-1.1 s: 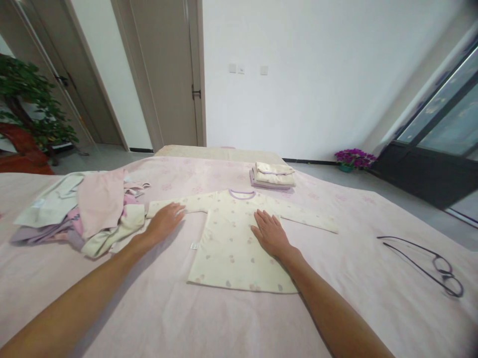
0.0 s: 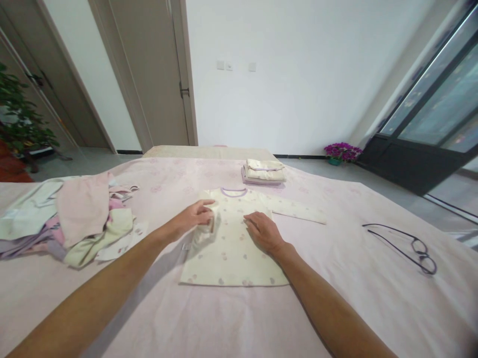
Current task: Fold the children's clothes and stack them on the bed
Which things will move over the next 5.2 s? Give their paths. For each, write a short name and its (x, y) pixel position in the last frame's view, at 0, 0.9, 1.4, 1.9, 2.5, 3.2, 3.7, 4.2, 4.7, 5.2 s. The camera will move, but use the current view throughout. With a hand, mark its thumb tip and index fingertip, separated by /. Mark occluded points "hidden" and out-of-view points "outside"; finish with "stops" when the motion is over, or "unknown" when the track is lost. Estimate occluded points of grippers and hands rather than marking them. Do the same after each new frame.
cream patterned long-sleeve shirt: (233, 236) (231, 237) (244, 235) (246, 235) (245, 229) (246, 232) (245, 231) (247, 233) (250, 237) (249, 237)
left hand: (212, 214)/(214, 205) (186, 264)/(183, 266) (223, 257)/(227, 254) (218, 203)/(219, 203) (221, 195)/(222, 199) (219, 194)/(216, 194) (219, 188)/(215, 183) (233, 205)/(225, 195) (244, 233)/(238, 216) (242, 233)/(241, 217)
right hand: (248, 222)/(243, 219) (233, 204)/(235, 206) (259, 172)/(256, 170) (251, 188)/(246, 183) (231, 252)/(226, 249) (225, 260)/(228, 258) (225, 260)/(226, 260) (226, 266)/(225, 265) (292, 207)/(292, 199) (317, 210)/(318, 208)

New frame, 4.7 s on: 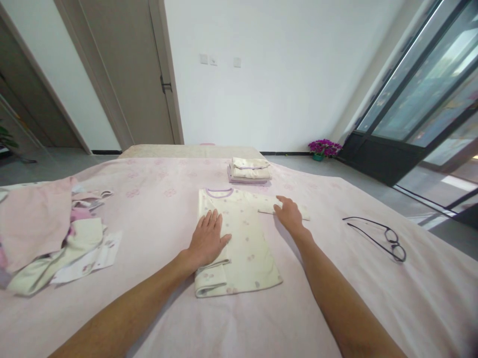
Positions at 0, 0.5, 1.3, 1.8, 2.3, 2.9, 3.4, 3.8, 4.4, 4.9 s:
cream patterned long-sleeve shirt: (236, 239) (236, 238) (235, 240) (228, 240) (225, 240) stops
left hand: (229, 235)/(223, 217) (228, 235)/(227, 218) (224, 202)/(224, 198) (212, 180)/(211, 177) (220, 192)/(224, 190) (245, 234)/(252, 232) (248, 247)/(255, 246) (245, 274)/(256, 261) (216, 293)/(225, 288) (209, 285)/(216, 289)
right hand: (277, 204)/(278, 196) (302, 206)/(303, 204) (262, 238)/(262, 225) (247, 246)/(242, 226) (242, 256)/(240, 261) (234, 193)/(236, 188) unknown

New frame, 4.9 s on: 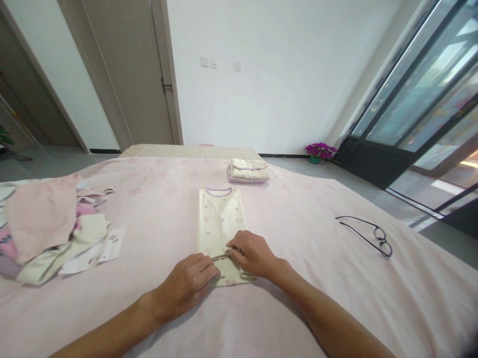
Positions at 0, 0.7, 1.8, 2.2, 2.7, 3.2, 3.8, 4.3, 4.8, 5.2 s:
cream patterned long-sleeve shirt: (223, 234) (224, 234) (225, 236) (225, 236) (225, 235) (224, 235) (224, 234) (224, 233) (225, 226) (222, 216)
left hand: (211, 276)/(217, 280) (216, 269)/(222, 267) (223, 215)/(227, 211) (227, 219)/(231, 214) (210, 209)/(211, 198) (197, 226)/(203, 221) (199, 246)/(206, 244) (200, 249)/(207, 243) (203, 240)/(201, 244) (203, 222)/(199, 230)
right hand: (231, 250)/(230, 253) (250, 238)/(242, 231) (240, 198)/(236, 194) (241, 195)/(237, 193) (237, 203)/(235, 196) (250, 222)/(240, 217) (249, 240)/(239, 238) (249, 246)/(238, 235) (247, 236)/(242, 237) (244, 217)/(243, 223)

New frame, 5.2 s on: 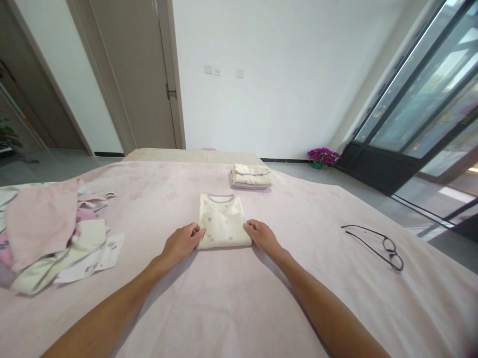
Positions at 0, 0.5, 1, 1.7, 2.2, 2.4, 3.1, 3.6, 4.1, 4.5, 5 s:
cream patterned long-sleeve shirt: (223, 224) (223, 223) (223, 222) (224, 218) (222, 235) (222, 237) (219, 214) (219, 216) (220, 213) (219, 226) (220, 226)
left hand: (203, 230)/(199, 238) (201, 229)/(199, 219) (196, 237)/(209, 226) (202, 237)/(208, 225) (200, 255)/(207, 244) (198, 261)/(210, 243) (199, 210)/(197, 211) (203, 210)/(197, 208) (196, 218)/(197, 214) (187, 227)/(192, 224) (197, 219)/(194, 214)
right hand: (246, 225)/(245, 232) (249, 226)/(249, 222) (254, 235)/(241, 224) (249, 237)/(242, 220) (247, 244)/(238, 233) (245, 241)/(237, 233) (240, 212)/(242, 220) (237, 213)/(242, 206) (246, 215)/(242, 210) (253, 221)/(247, 218) (244, 218)/(245, 213)

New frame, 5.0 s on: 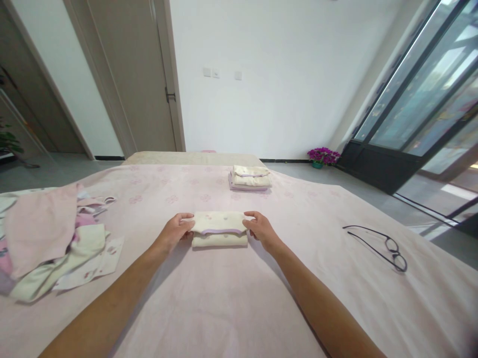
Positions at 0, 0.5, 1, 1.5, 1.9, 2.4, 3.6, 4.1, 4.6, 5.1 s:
cream patterned long-sleeve shirt: (220, 229) (219, 230) (220, 231) (218, 229) (216, 228) (227, 219) (236, 198) (258, 167) (253, 171) (250, 169)
left hand: (197, 223)/(193, 217) (194, 229)/(191, 216) (201, 247)/(208, 241) (199, 242)/(209, 237) (203, 242)/(213, 235) (196, 221)/(199, 210) (192, 224)/(194, 218) (193, 225)/(197, 220) stops
right hand: (243, 221)/(245, 215) (246, 228)/(247, 216) (244, 239)/(235, 240) (224, 252)/(229, 238) (224, 242)/(216, 230) (238, 214)/(232, 212) (246, 199)/(245, 193) (257, 168)/(256, 162) (254, 173)/(252, 169) (246, 168)/(245, 163)

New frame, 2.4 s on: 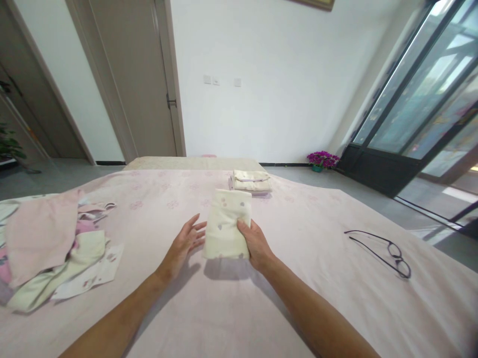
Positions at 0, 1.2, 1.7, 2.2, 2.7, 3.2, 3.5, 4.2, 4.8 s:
cream patterned long-sleeve shirt: (227, 225) (236, 203) (258, 172) (253, 175) stops
left hand: (196, 227)/(200, 216) (192, 230)/(194, 223) (194, 231)/(197, 225) (194, 232)/(198, 225) (195, 232)/(199, 226) (195, 232)/(200, 227) (194, 233)/(200, 228) (169, 229)/(176, 218) (57, 251)/(51, 234)
right hand: (238, 220)/(233, 218) (246, 204)/(245, 197) (257, 172)/(256, 166) (254, 177)/(252, 174) (246, 173)/(245, 168) (240, 175)/(242, 170) (241, 178)/(238, 174) (224, 241)/(221, 230) (226, 240)/(223, 230)

